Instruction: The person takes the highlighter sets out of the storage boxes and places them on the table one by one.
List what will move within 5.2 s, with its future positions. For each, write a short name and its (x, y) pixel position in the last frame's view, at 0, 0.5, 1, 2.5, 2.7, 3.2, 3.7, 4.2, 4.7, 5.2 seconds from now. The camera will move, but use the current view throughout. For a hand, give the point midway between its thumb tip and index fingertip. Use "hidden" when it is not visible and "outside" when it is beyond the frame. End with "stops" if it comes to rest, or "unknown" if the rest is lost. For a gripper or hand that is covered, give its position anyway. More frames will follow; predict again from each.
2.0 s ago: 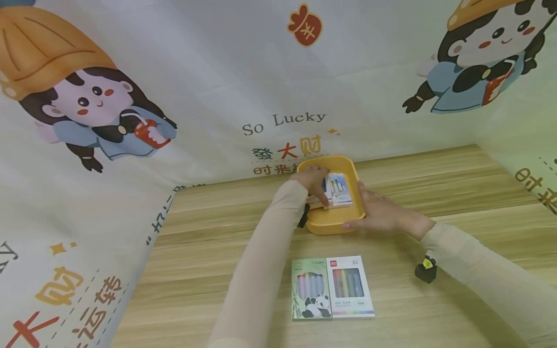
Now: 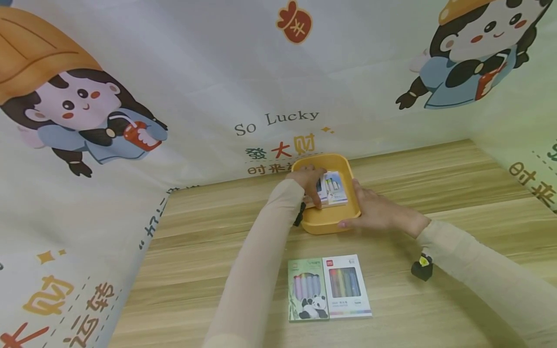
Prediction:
white highlighter box with red logo: (312, 190) (312, 190) (313, 189) (314, 186) (313, 186) (312, 184) (310, 184) (307, 185) (303, 187) (299, 190)
left hand: (314, 187) (315, 187) (314, 188) (315, 184) (314, 183) (313, 180) (309, 179) (307, 180) (304, 181) (300, 184)

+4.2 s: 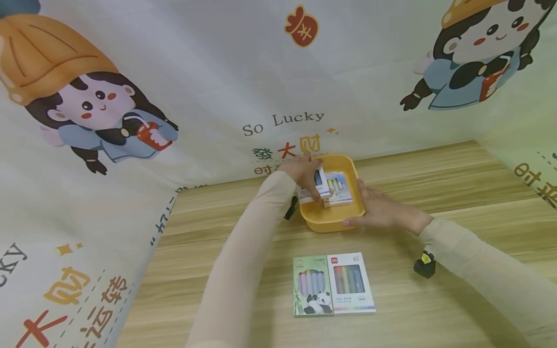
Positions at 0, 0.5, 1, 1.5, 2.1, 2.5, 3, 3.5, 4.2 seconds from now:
white highlighter box with red logo: (312, 185) (309, 187) (305, 189) (299, 191) (296, 194) (293, 197) (289, 201) (286, 206) (282, 214)
left hand: (312, 179) (309, 181) (305, 184) (300, 185) (298, 189) (295, 191) (292, 195) (288, 199) (284, 207)

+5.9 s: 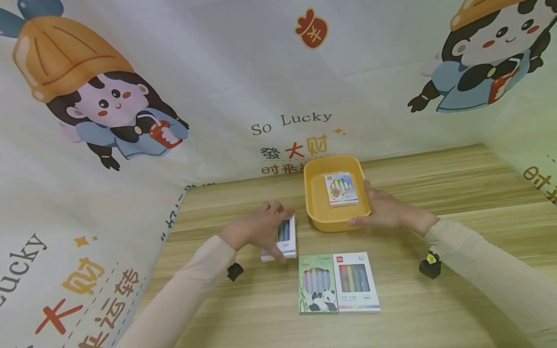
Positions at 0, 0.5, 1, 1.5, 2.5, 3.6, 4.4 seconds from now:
white highlighter box with red logo: (278, 237) (277, 244) (277, 249) (277, 253) (279, 262) (279, 272) (278, 278)
left hand: (283, 230) (281, 235) (281, 241) (283, 245) (284, 255) (283, 264) (283, 269)

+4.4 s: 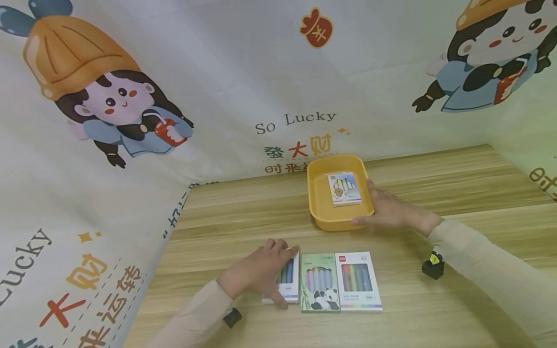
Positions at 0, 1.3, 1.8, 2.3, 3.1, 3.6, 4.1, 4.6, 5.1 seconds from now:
left hand: (286, 268) (288, 272) (288, 273) (287, 274) (288, 262) (292, 252) (299, 235) (305, 220) (309, 211)

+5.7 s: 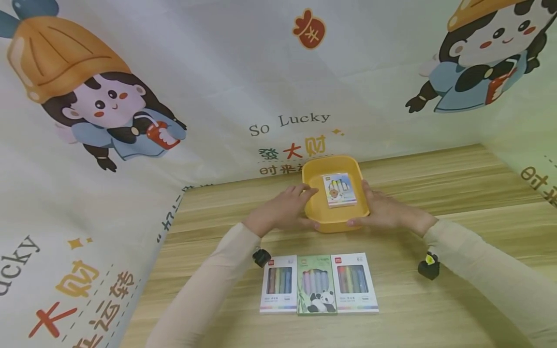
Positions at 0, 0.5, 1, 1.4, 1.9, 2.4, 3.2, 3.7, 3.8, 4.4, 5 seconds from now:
left hand: (310, 204) (313, 198) (319, 194) (321, 190) (323, 189) unknown

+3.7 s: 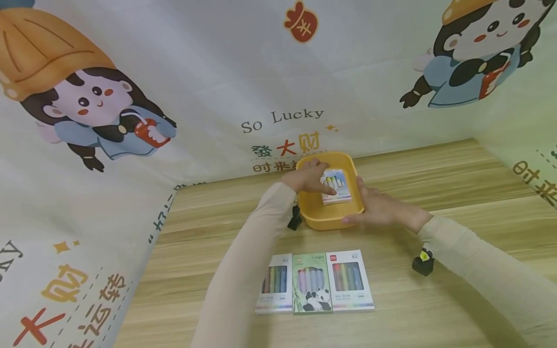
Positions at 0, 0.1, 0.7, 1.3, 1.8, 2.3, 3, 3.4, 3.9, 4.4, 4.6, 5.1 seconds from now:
left hand: (322, 178) (322, 178) (324, 178) (325, 176) (328, 175) (329, 175) (329, 177) (330, 178) (331, 180) stops

